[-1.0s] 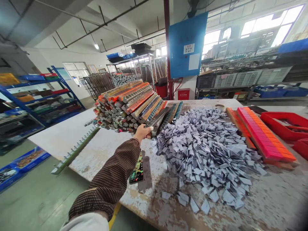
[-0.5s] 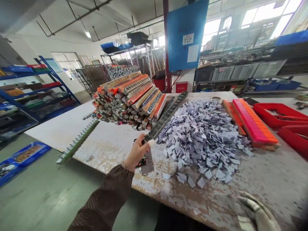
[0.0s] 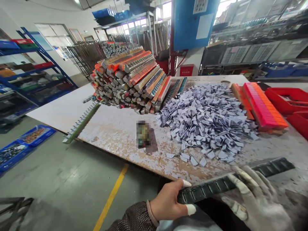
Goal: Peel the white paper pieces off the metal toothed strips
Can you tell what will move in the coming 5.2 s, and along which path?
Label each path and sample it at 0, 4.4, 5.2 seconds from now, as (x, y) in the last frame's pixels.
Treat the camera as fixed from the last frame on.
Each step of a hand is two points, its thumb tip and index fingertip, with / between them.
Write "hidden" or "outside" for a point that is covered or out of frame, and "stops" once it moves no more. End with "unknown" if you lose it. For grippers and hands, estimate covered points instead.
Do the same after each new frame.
dark metal toothed strip: (236, 181) (235, 162) (235, 162)
pale green earbud case: hidden (209, 173) (184, 171)
left hand: (195, 214)/(192, 192) (197, 178)/(206, 173) (183, 174)/(177, 167)
right hand: (226, 192)/(226, 175) (211, 176)/(213, 168) (188, 169)/(189, 166)

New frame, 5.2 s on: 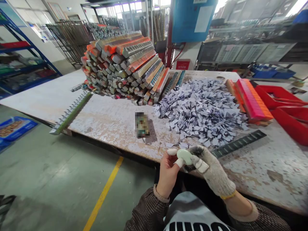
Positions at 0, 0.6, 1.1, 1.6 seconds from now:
pale green earbud case: (185, 157) (193, 161) (190, 155) (192, 159)
left hand: (184, 159)/(177, 154) (192, 167)/(184, 157) (187, 163)/(182, 153) (179, 168)/(191, 161)
right hand: (190, 155)/(189, 153) (201, 152)/(197, 148) (194, 161)/(196, 149) (196, 166)/(195, 152)

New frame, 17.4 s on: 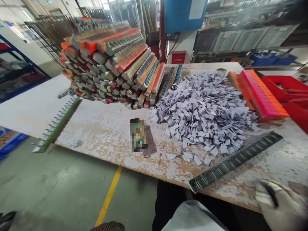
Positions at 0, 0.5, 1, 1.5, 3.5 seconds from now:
dark metal toothed strip: (237, 160) (238, 159) (239, 155) (234, 154) (248, 164)

